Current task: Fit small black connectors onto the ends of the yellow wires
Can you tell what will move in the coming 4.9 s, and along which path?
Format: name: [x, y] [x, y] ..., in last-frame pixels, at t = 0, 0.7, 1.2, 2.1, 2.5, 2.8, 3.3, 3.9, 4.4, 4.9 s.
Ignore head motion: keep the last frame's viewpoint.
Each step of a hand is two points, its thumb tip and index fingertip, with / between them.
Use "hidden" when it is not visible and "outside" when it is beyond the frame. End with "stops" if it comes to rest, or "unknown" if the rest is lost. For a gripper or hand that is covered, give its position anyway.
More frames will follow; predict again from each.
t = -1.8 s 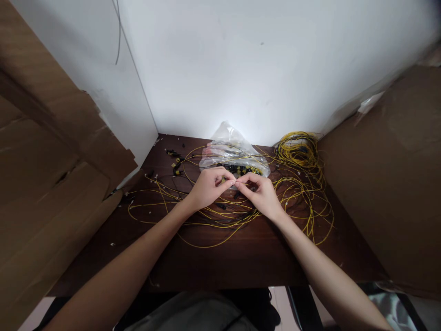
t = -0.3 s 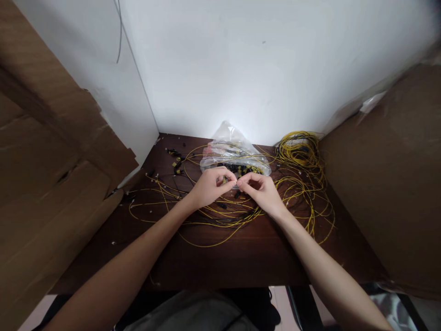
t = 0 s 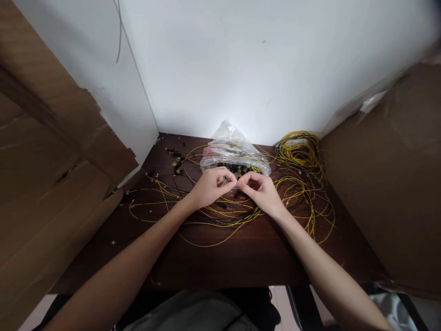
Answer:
left hand: [235, 184]/[236, 186] [233, 182]/[234, 186] [232, 184]/[234, 188] [223, 179]/[224, 175] [222, 180]/[223, 175] [223, 178]/[223, 178] [228, 182]/[227, 183] [227, 183]/[231, 184] [228, 185]/[230, 188] [228, 182]/[235, 177]

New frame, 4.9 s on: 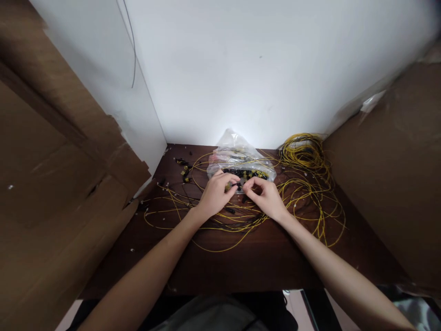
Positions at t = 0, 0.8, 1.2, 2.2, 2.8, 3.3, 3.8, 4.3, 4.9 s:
right hand: [245, 188]/[245, 191] [246, 187]/[245, 190] [247, 188]/[245, 192] [243, 186]/[243, 182] [242, 188]/[247, 184] [242, 190]/[249, 188] [243, 188]/[247, 186] [245, 186]/[243, 186] [244, 186]/[248, 182]

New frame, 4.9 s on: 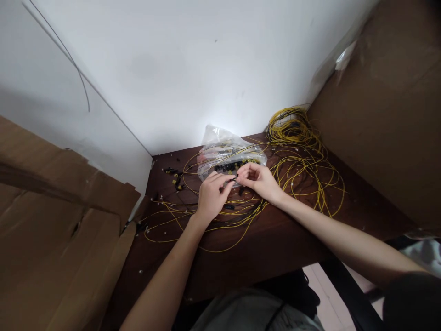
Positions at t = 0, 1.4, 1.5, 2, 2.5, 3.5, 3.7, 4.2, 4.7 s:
small black connector: [234, 179] [234, 179] [234, 179] [234, 181] [234, 178] [236, 177] [235, 176] [234, 177] [228, 172]
left hand: [233, 182]/[237, 179] [234, 181]/[237, 179] [234, 181]/[237, 179] [235, 182]/[239, 181] [234, 181]/[237, 178] [235, 180]/[235, 178] [235, 180]/[236, 178] [233, 180]/[234, 174] [228, 173]/[228, 172]

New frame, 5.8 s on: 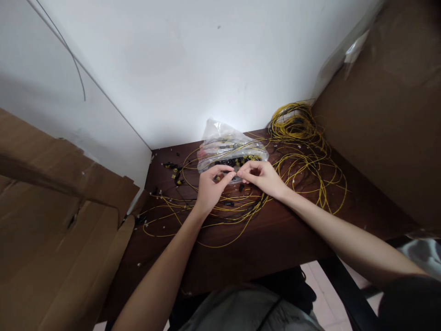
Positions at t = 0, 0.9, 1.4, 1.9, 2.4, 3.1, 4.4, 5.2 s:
left hand: [234, 174]/[234, 171] [235, 176]/[236, 174] [235, 178]/[237, 175] [234, 178]/[237, 175] [234, 177]/[236, 175] [234, 178]/[237, 177] [234, 179]/[236, 180] [235, 177]/[237, 176]

